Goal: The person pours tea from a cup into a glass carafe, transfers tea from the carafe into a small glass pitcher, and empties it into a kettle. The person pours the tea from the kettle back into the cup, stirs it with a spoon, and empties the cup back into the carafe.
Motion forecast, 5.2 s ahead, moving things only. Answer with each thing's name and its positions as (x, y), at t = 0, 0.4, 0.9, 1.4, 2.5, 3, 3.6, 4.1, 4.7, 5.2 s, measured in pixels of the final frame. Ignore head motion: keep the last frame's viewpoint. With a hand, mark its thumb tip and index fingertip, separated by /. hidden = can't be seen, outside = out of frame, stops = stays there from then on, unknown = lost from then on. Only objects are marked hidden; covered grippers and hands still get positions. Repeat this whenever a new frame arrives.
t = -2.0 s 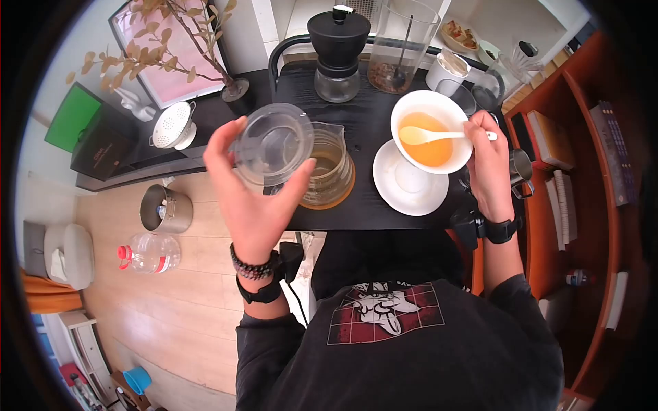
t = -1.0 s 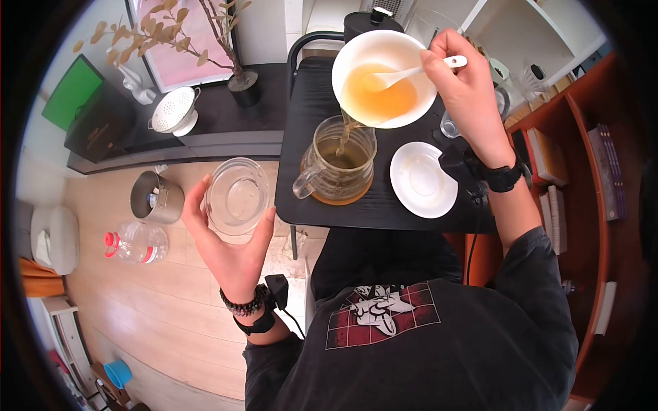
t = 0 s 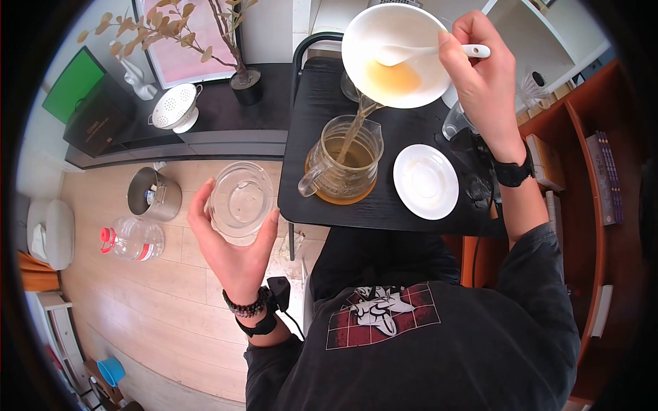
white ceramic cup: (398, 55) (391, 61) (371, 84) (443, 92) (460, 186) (434, 174) (434, 170) (435, 172) (442, 174) (443, 173)
white ceramic spoon: (424, 52) (417, 58) (428, 128) (478, 99) (468, 188) (444, 179) (443, 178) (446, 187) (456, 186) (456, 192)
clear round carafe lid: (242, 199) (244, 201) (263, 189) (285, 175) (349, 140) stops
right hand: (443, 35)/(460, 50) (432, 50)/(451, 56) (405, 100)/(420, 101) (495, 92)/(497, 103) (489, 185)/(492, 196) (465, 173)/(467, 184) (466, 173)/(465, 184) (458, 191)/(462, 194) (476, 188)/(477, 186) (474, 196)/(478, 192)

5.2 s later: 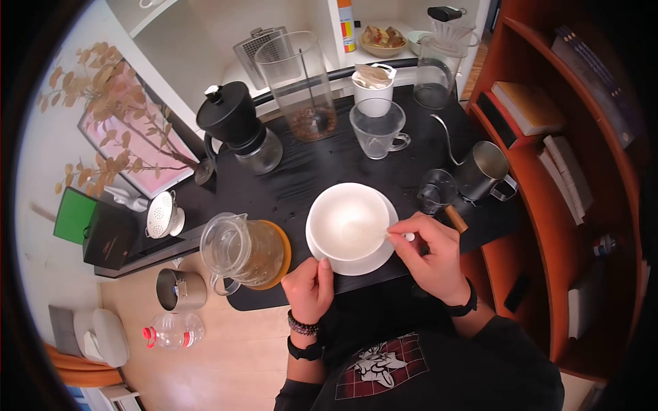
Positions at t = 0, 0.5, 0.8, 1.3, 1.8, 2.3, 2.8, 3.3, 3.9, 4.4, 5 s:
clear round carafe lid: (225, 242) (225, 242) (225, 242) (225, 242) (225, 242) (225, 242) (224, 242) (222, 240) (216, 190) (251, 117) (342, 100)
glass carafe with handle: (245, 251) (245, 251) (245, 251) (245, 251) (245, 251) (246, 252) (246, 252) (243, 251) (237, 213) (274, 155) (353, 134)
small glass pitcher with wooden handle: (437, 191) (437, 191) (437, 191) (437, 191) (437, 191) (437, 191) (437, 191) (437, 192) (443, 189) (424, 170) (428, 155)
left hand: (323, 258)/(317, 278) (322, 257)/(318, 277) (322, 267)/(316, 290) (194, 292)/(203, 289) (199, 257)/(222, 286) (207, 256)/(216, 290) (206, 257)/(214, 292) (199, 253)/(208, 289) (182, 199)/(181, 244) (206, 110)/(181, 157) (317, 60)/(268, 99)
right hand: (393, 236)/(395, 230) (386, 252)/(393, 221) (437, 236)/(431, 231) (465, 238)/(459, 264) (450, 242)/(458, 267) (438, 242)/(449, 260) (478, 220)/(482, 225) (451, 226)/(461, 214) (463, 213)/(465, 196) (455, 196)/(456, 179) (461, 185)/(463, 164)

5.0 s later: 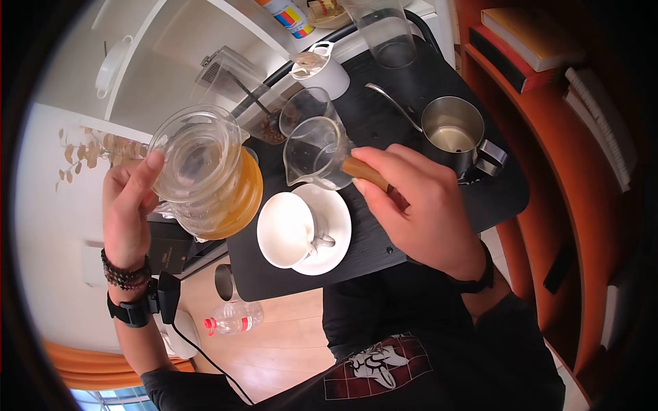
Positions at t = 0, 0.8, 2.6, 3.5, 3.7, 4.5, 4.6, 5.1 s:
clear round carafe lid: (194, 153) (247, 141) (268, 149) (285, 139) (272, 132) (159, 140) (139, 170) (170, 266)
glass carafe with handle: (209, 179) (254, 161) (274, 159) (287, 146) (275, 144) (201, 168) (185, 191) (193, 273)
small glass pitcher with wooden handle: (319, 154) (345, 154) (365, 156) (374, 151) (368, 148) (361, 146) (363, 155) (391, 193)
left hand: (147, 153)/(136, 196) (209, 133)/(166, 183) (242, 138)/(181, 184) (259, 127)/(202, 163) (246, 113)/(195, 159) (113, 160)/(128, 162) (105, 191)/(118, 189) (153, 277)/(165, 304)
right hand: (367, 182)/(361, 154) (394, 185)/(393, 154) (407, 187)/(408, 158) (418, 185)/(418, 154) (414, 182)/(414, 150) (417, 187)/(407, 154) (408, 195)/(410, 167) (426, 228)/(423, 202)

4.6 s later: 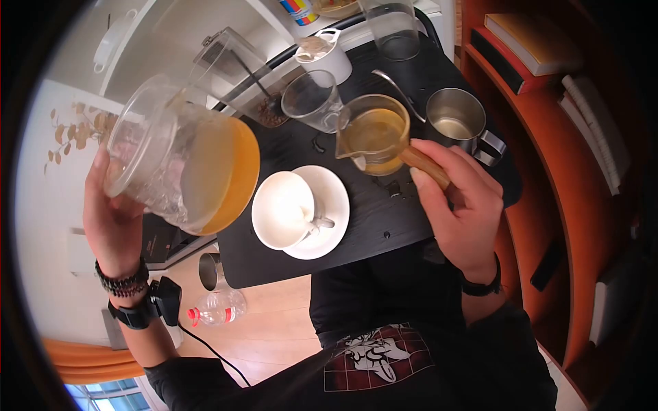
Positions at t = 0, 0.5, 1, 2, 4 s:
clear round carafe lid: (138, 136) (158, 247) (188, 238) (188, 232) (188, 232)
glass carafe with handle: (185, 160) (183, 255) (208, 244) (211, 235) (211, 235)
small glass pitcher with wooden handle: (373, 134) (394, 175) (401, 180) (385, 183) (383, 172)
left hand: (98, 157)/(113, 155) (140, 259)/(152, 288) (173, 250)/(187, 272) (181, 253)/(193, 254) unknown
right hand: (417, 173)/(421, 146) (430, 209)/(428, 183) (431, 213)/(429, 192) (414, 211)/(412, 192) (398, 199)/(407, 194)

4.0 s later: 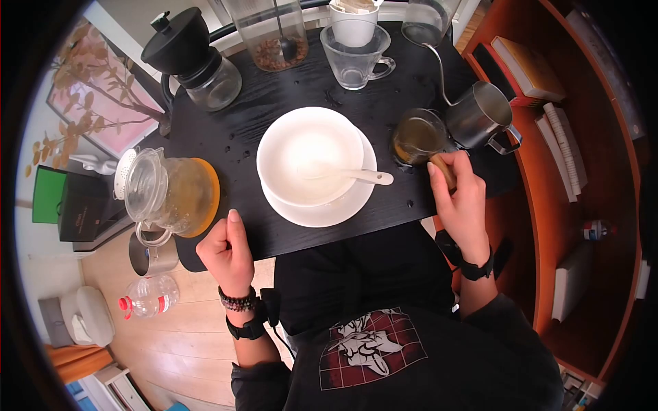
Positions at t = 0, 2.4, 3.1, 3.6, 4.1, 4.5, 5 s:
small glass pitcher with wooden handle: (419, 138) (543, 76) (555, 67) (563, 53) (567, 49) (565, 47) (561, 54)
right hand: (433, 167)/(441, 163) (562, 107)/(566, 101) (577, 104)/(580, 93) (586, 93)/(588, 82) (588, 93)/(592, 77) (582, 91)/(590, 72) (577, 99)/(588, 79)

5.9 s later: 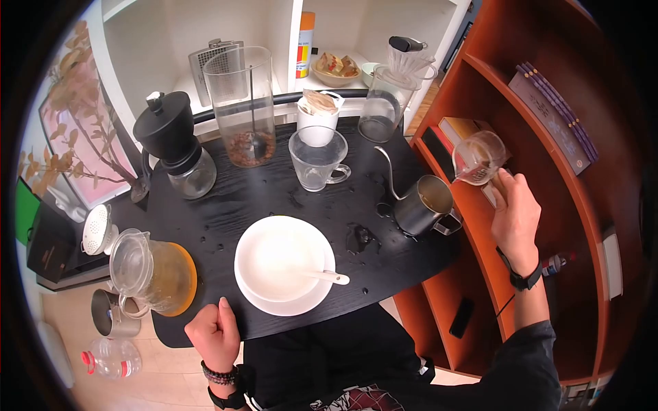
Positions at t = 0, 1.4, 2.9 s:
small glass pitcher with wooden handle: (478, 158) (349, 221) (338, 217)
right hand: (494, 190)/(501, 173) (377, 232)/(375, 233) (465, 234)/(475, 220)

